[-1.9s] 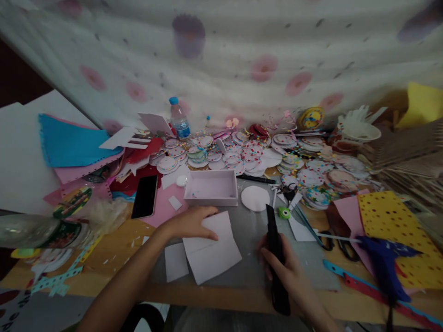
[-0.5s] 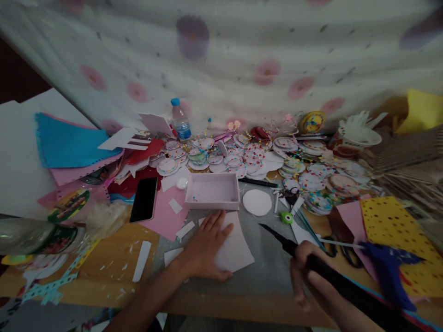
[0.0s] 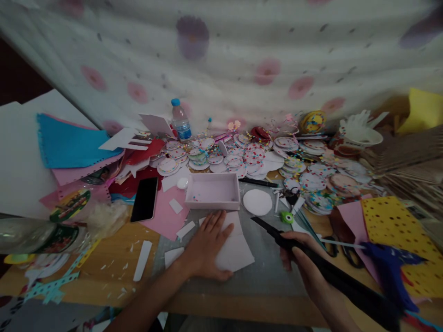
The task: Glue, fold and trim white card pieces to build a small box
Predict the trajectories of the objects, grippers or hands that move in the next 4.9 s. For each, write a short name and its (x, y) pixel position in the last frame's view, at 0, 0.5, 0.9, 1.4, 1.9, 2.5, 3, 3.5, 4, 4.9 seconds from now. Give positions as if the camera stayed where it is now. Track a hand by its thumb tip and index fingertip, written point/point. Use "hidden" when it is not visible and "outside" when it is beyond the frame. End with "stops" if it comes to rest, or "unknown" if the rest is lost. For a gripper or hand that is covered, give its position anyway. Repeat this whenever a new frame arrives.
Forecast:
white card panel: (224, 244) (224, 245) (225, 244) (226, 245) (221, 241) (226, 257) (228, 289) stops
black utility knife: (315, 261) (276, 261) (277, 258) (271, 258) (289, 268) (292, 281) (286, 293) (268, 300) (269, 307) (250, 268)
left hand: (226, 279)/(234, 226) (225, 281)/(234, 226) (226, 279)/(234, 226) (224, 279)/(232, 230) (216, 264)/(229, 251) (208, 272)/(225, 259) (217, 310)/(230, 276) (221, 305)/(230, 275) (224, 302)/(231, 275) (222, 297)/(230, 274)
right hand: (293, 244)/(285, 236) (260, 246)/(256, 235) (261, 246)/(256, 235) (259, 245)/(252, 233) (275, 255)/(277, 241) (293, 289)/(276, 255) (280, 296)/(274, 276) (264, 314)/(256, 286) (265, 314)/(260, 291) (265, 317)/(257, 290)

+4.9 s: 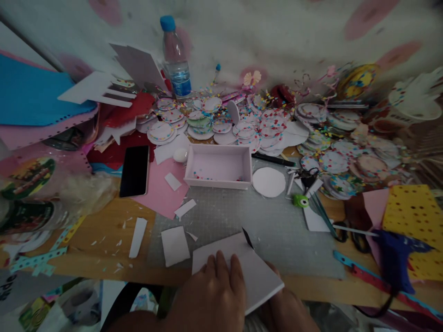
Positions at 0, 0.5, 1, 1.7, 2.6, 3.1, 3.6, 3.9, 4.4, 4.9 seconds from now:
white card panel: (235, 274) (235, 273) (233, 263) (236, 272) (231, 261) (198, 257) (116, 242) (311, 288) (256, 253) (229, 241)
black utility knife: (250, 244) hidden hidden (262, 276) (257, 269) (289, 256) (246, 262) (352, 282) (285, 240) (317, 247)
left hand: (226, 284)/(234, 258) (224, 283)/(234, 256) (212, 291)/(232, 258) (216, 315)/(236, 264) (210, 274)/(229, 263) (172, 251)/(170, 241) (127, 259)/(124, 238) (287, 304)/(312, 276) (192, 256)/(194, 232) (215, 239)/(215, 239)

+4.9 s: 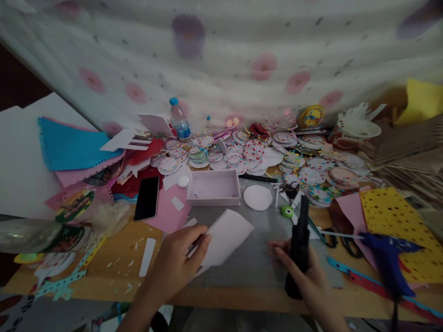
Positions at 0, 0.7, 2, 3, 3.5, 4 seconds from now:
white card panel: (220, 240) (231, 255) (214, 268) (216, 275) (215, 275) (234, 234)
black utility knife: (299, 247) (289, 249) (266, 277) (276, 265) (290, 235) (275, 229)
left hand: (209, 237)/(210, 239) (219, 223)/(219, 232) (220, 330)/(218, 225) outside/(222, 229) outside/(222, 230) (245, 256)/(236, 206)
right hand: (278, 250)/(281, 243) (285, 262)/(281, 240) (274, 288)/(261, 266) (282, 274)/(268, 253) (285, 241)/(278, 233) (253, 239)/(260, 231)

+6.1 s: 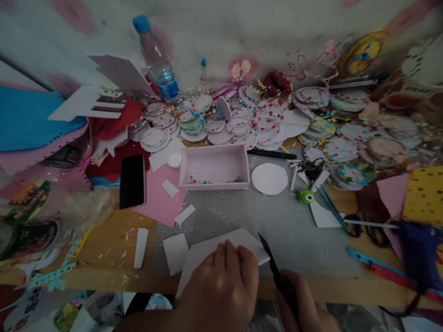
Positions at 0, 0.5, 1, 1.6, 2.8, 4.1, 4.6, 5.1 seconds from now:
white card panel: (218, 258) (218, 256) (218, 255) (223, 285) outside (245, 256) (231, 250) (242, 223)
black utility knife: hidden hidden hidden (322, 259) (281, 286) (306, 268) (298, 245) (306, 258)
left hand: (235, 269)/(242, 252) (235, 265)/(243, 249) (233, 263)/(243, 250) (228, 248)/(221, 248) (212, 291)/(216, 268) (215, 262)/(219, 239) (217, 269)/(211, 232) (222, 242)/(216, 221)

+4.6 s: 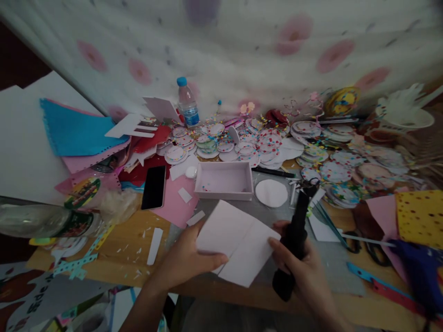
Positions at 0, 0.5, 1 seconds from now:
white card panel: (237, 243) (247, 221) (242, 222)
black utility knife: (293, 242) (301, 254) (289, 258)
left hand: (225, 253)/(221, 227) (230, 232)/(225, 217) (220, 229)/(215, 217)
right hand: (271, 242)/(277, 228) (281, 240)/(285, 235) (273, 242)/(277, 240)

